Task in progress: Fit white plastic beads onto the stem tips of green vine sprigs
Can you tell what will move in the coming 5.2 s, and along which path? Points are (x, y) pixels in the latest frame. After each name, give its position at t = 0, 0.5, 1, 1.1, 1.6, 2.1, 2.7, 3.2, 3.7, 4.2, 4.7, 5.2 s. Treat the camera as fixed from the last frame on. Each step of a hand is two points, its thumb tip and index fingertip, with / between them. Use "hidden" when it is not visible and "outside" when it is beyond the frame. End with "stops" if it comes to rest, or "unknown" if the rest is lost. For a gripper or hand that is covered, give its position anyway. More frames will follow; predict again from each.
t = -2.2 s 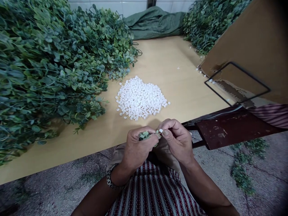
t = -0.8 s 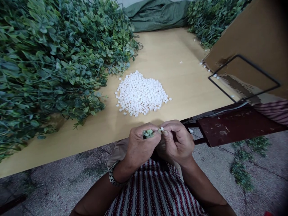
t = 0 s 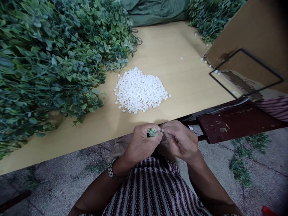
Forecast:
green vine sprig: (152, 132) (159, 137) (159, 135) (159, 134) (156, 138) (145, 127) (147, 124) (155, 125) (157, 127) (157, 126) (157, 128) (160, 128)
white plastic bead: (162, 130) hidden hidden hidden hidden (159, 123) (160, 120) (171, 127) hidden hidden hidden hidden
white plastic bead: hidden hidden hidden hidden hidden hidden (163, 106) (171, 119) (169, 121) (168, 121) (166, 123) (173, 125)
left hand: (161, 133)/(160, 140) (168, 141)/(166, 140) (166, 140)/(166, 137) (163, 137)/(164, 135) (164, 138)/(165, 141) (149, 125)/(152, 127) (151, 122)/(155, 123) (161, 124)/(165, 128) (162, 124)/(165, 129) (162, 124)/(165, 128) (161, 125)/(164, 130) (168, 128)/(168, 131)
right hand: (165, 134)/(161, 134) (165, 136)/(163, 137) (168, 135)/(166, 137) (169, 134)/(167, 137) (167, 135)/(167, 139) (162, 105)/(160, 107) (165, 106)/(165, 109) (174, 118)/(173, 121) (171, 122)/(171, 124) (170, 123)/(169, 125) (169, 125)/(167, 126) (172, 127)/(171, 121)

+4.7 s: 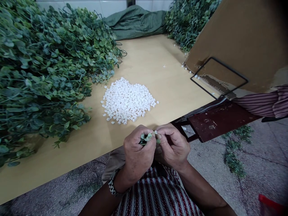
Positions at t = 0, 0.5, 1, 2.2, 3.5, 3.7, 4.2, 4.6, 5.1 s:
green vine sprig: (147, 138) (150, 138) (153, 145) (151, 139) (151, 142) (151, 142) (150, 141) stops
white plastic bead: (156, 132) (161, 135) hidden hidden hidden hidden hidden hidden hidden
left hand: (151, 134)/(154, 140) (158, 137)/(159, 140) (155, 137)/(155, 145) (149, 134)/(149, 135) (150, 134)/(154, 137) (149, 134)/(153, 137) (148, 133)/(152, 136) stops
right hand: (158, 134)/(156, 135) (161, 136)/(159, 130) (159, 137)/(158, 142) (155, 127)/(159, 131) (156, 131)/(157, 133) (155, 132)/(157, 134) (154, 130)/(155, 133) stops

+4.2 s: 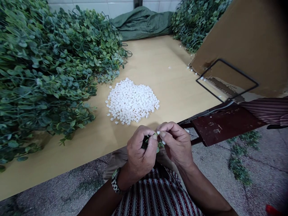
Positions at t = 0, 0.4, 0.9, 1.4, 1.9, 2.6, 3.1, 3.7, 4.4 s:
green vine sprig: (154, 143) (154, 142) (153, 142) (151, 142) (151, 141) (154, 144) (155, 148) stops
white plastic bead: (158, 133) (158, 131) (157, 131) (156, 130) (155, 130) (157, 135) (158, 139) (157, 141) hidden
left hand: (152, 135)/(156, 138) (152, 134)/(155, 136) (151, 133)/(154, 136) (149, 133)/(153, 136) (149, 132)/(153, 136) (152, 135)/(154, 142) (154, 138)/(158, 145) stops
right hand: (158, 132)/(159, 135) (158, 132)/(160, 135) (158, 131)/(159, 134) (158, 132)/(158, 134) (157, 131)/(157, 135) (158, 136)/(160, 139) (159, 139)/(160, 138) (156, 142)/(158, 141) (156, 141)/(159, 140)

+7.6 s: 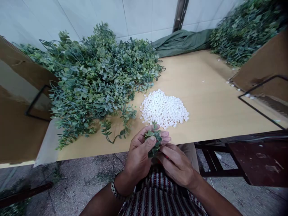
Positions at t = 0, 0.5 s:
green vine sprig: (154, 140) (170, 148)
left hand: (160, 136)/(157, 128) (177, 150)/(170, 124)
right hand: (162, 158)/(155, 162) (178, 146)/(174, 143)

